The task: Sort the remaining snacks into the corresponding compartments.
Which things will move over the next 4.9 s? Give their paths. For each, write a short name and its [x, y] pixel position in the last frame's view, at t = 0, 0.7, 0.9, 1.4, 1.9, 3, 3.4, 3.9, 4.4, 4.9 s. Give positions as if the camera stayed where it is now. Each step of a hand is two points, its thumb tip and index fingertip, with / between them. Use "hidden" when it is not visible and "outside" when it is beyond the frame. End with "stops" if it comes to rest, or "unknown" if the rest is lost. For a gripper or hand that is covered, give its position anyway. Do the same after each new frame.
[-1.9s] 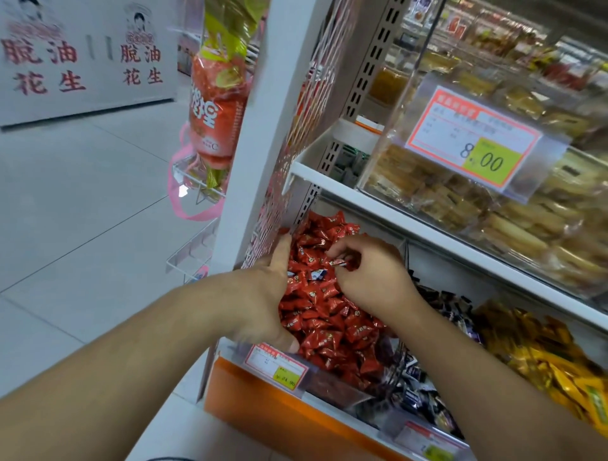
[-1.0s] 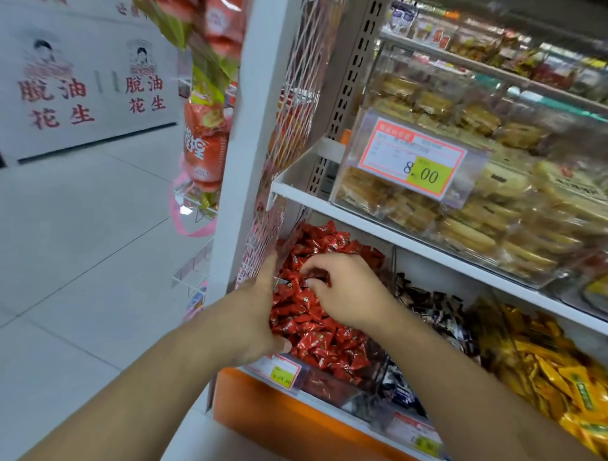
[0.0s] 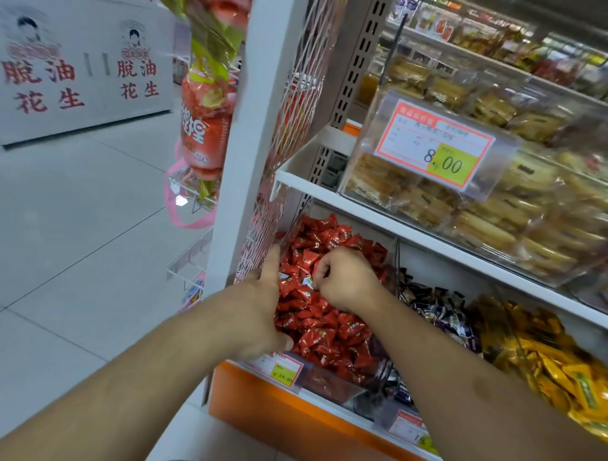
dark blue and white wrapped candy: [284, 277] [284, 277] [284, 277] [283, 281] [410, 292] hidden hidden hidden hidden hidden
dark blue and white wrapped candy: hidden hidden hidden hidden hidden [325, 289] [325, 289] [325, 289] [324, 292] [354, 289]
right hand: [328, 280]/[318, 289] [428, 316]/[427, 305] [344, 279]/[333, 265] [281, 283]/[281, 280] [414, 295]/[418, 293] [317, 277]/[307, 264] [326, 282]/[309, 245] [326, 301]/[317, 264] [322, 291]/[322, 281] [367, 282]/[362, 285]

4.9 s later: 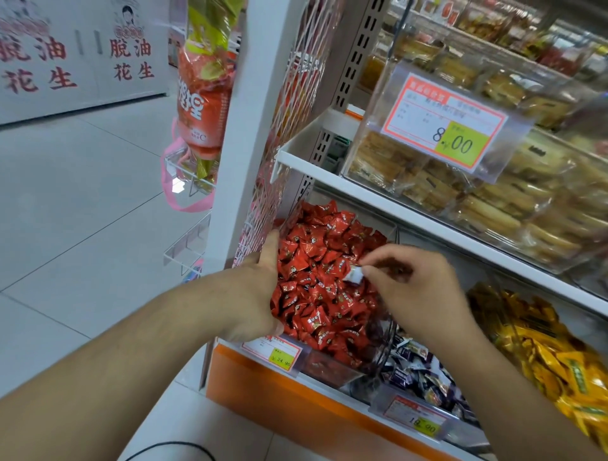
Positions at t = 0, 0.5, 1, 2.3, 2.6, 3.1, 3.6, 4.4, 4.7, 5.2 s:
right hand: [367, 268]/[362, 271] [375, 278]/[357, 264] [329, 291]/[325, 270] [413, 304]/[405, 278] [300, 308]/[287, 259] [320, 284]/[306, 278] [320, 260]/[309, 255] [304, 284]/[299, 281] [316, 287]/[305, 289] [391, 283]/[389, 284]

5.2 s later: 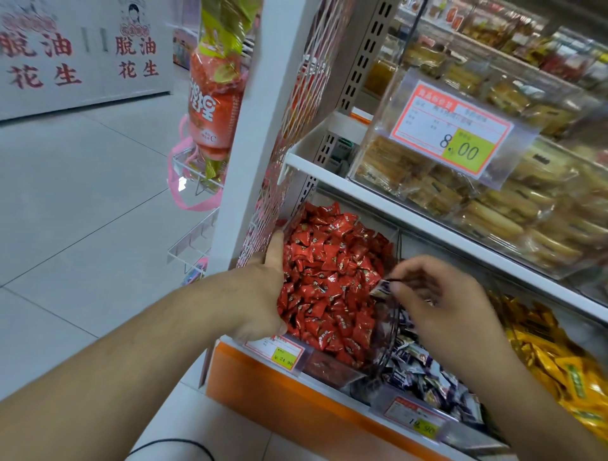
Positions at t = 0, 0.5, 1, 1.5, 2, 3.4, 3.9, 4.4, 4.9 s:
dark blue and white wrapped candy: hidden hidden hidden hidden hidden [313, 298] [320, 290] [399, 283] hidden
right hand: [393, 285]/[391, 285] [331, 274]/[316, 262] [302, 286]/[277, 275] [311, 292]/[302, 284] [330, 261]/[327, 253] [330, 294]/[321, 289] [335, 280]/[329, 283] [416, 280]/[415, 283] [313, 298]/[297, 296]

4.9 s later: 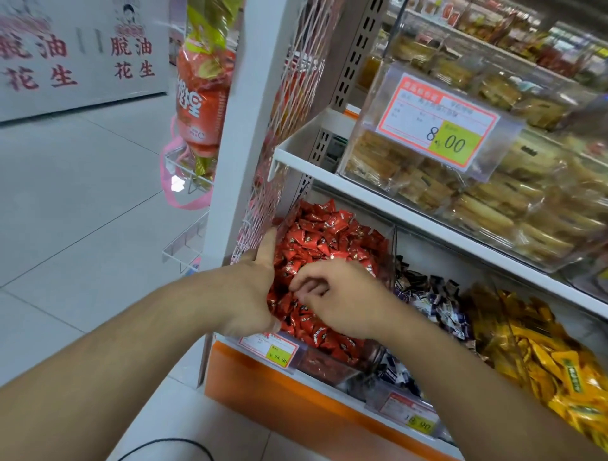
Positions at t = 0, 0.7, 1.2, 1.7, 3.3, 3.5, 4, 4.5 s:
right hand: [308, 295]/[292, 294] [321, 286]/[300, 285] [320, 297]/[304, 294] [320, 309]/[303, 295] [318, 280]/[318, 271] [320, 269]/[316, 257] [290, 309]/[275, 293] [298, 274]/[295, 269]

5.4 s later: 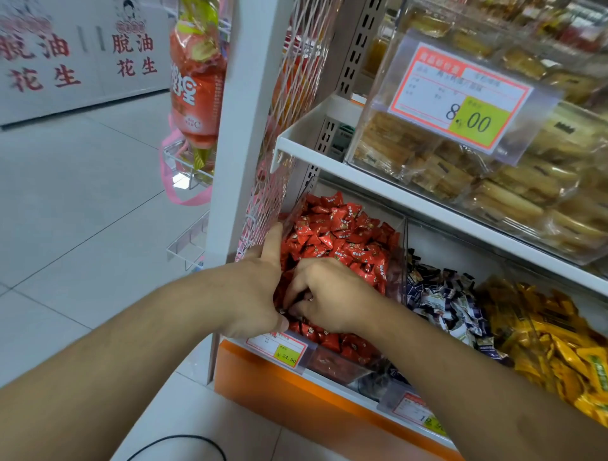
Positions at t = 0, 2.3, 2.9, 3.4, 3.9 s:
dark blue and white wrapped candy: hidden [305, 309] [429, 285] hidden hidden
right hand: [293, 307]/[278, 305] [306, 306]/[296, 303] [433, 292]/[430, 287] [293, 330]/[268, 304] [311, 296]/[312, 288]

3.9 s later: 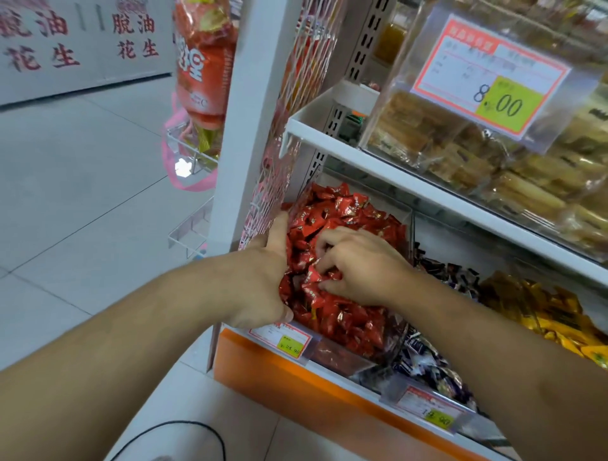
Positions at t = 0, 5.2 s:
right hand: [314, 287]/[315, 279] [343, 273]/[332, 268]

